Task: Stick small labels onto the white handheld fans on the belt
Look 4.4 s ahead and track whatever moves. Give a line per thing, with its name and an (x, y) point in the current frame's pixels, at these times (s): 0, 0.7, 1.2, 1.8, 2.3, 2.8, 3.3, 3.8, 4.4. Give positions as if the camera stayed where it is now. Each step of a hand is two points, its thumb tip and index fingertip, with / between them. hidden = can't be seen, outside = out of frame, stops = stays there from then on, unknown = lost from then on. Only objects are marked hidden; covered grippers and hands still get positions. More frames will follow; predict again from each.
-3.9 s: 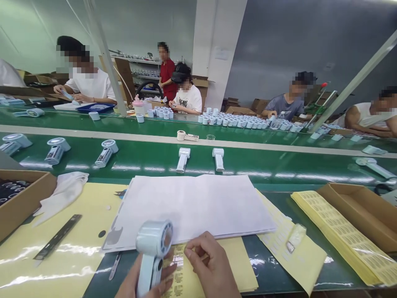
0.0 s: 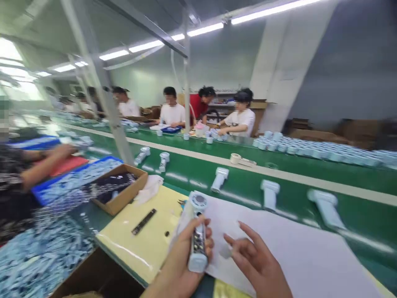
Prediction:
pale blue-white handheld fan: (198, 230) (225, 252) (222, 250) (225, 269) (222, 282) (223, 272) (222, 245) (225, 237) (214, 179)
left hand: (202, 219)/(211, 223) (226, 232)/(225, 234) (224, 232)/(222, 235) (238, 275)/(234, 267) outside/(232, 286) (230, 260)/(227, 258) (215, 230)/(221, 226) (234, 252)/(232, 228) (217, 172)/(216, 174)
right hand: (239, 257)/(238, 231) (237, 283)/(243, 245) (232, 280)/(241, 243) (263, 294)/(258, 288) outside outside (230, 276)/(230, 282) (230, 262)/(232, 268) (216, 264)/(206, 239)

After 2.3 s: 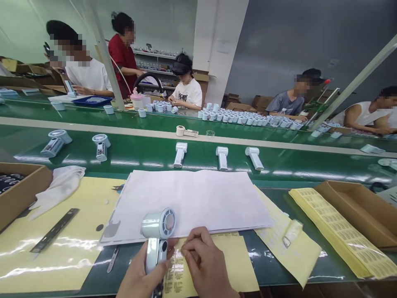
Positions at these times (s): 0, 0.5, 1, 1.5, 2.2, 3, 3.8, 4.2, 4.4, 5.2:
pale blue-white handheld fan: (157, 244) (153, 238) (157, 214) (156, 208) (154, 155) (160, 155) stops
pale blue-white handheld fan: (101, 147) (101, 147) (101, 147) (101, 147) (101, 147) (119, 148) (148, 220) stops
left hand: (172, 254)/(172, 240) (161, 223)/(164, 222) (150, 203)/(157, 197) (161, 216)/(165, 195) (156, 147)/(156, 149) (124, 151)/(131, 156) (160, 205)/(156, 204) (157, 205)/(154, 205) (156, 205)/(154, 204) (155, 209)/(154, 209)
right hand: (188, 248)/(183, 256) (180, 243)/(179, 250) (162, 236)/(160, 242) (161, 225)/(162, 230) (159, 230)/(148, 214) unknown

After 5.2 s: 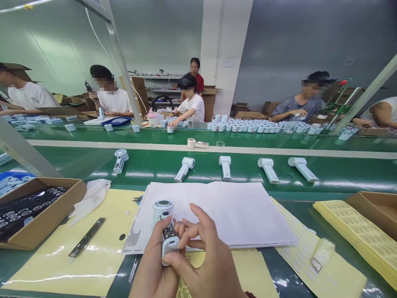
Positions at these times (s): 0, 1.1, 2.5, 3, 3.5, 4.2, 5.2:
pale blue-white handheld fan: (167, 232) (176, 250) (162, 166) (172, 166) stops
pale blue-white handheld fan: (120, 161) (120, 161) (120, 161) (135, 154) (131, 154) (158, 220) (166, 225)
left hand: (171, 219)/(171, 219) (192, 248)/(189, 244) (164, 167)/(165, 169) (142, 160)/(134, 156) (131, 161)/(141, 162) (168, 211)/(165, 205) (170, 211)/(168, 210)
right hand: (171, 256)/(188, 207) (203, 263)/(203, 271) (156, 245)/(151, 219) unknown

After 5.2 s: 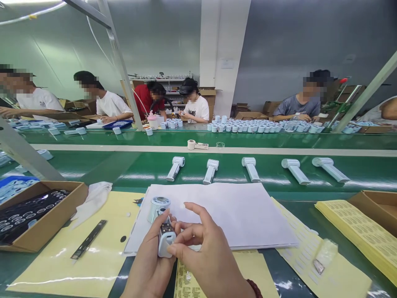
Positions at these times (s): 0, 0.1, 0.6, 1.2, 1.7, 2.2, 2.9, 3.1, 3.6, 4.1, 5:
pale blue-white handheld fan: (164, 226) (165, 227) (165, 230) (163, 228) (165, 229) (173, 233) (181, 260) (180, 252) (182, 225) (181, 200) (171, 165)
left hand: (170, 212)/(168, 211) (172, 213)/(170, 211) (171, 215)/(172, 212) (170, 214)/(170, 213) (169, 217)/(169, 216) (173, 222)/(180, 216) (193, 273)/(192, 247) (197, 256)/(194, 243) (179, 213)/(179, 209) (190, 208)/(186, 195) (221, 186)/(217, 185)
right hand: (170, 250)/(181, 206) (171, 251)/(181, 208) (171, 254)/(178, 217) (168, 250)/(178, 209) (169, 250)/(182, 199) (168, 275)/(189, 207) (203, 289)/(205, 295) (204, 271)/(207, 277) (186, 249)/(189, 254) (210, 212)/(207, 206) (231, 242)/(235, 203)

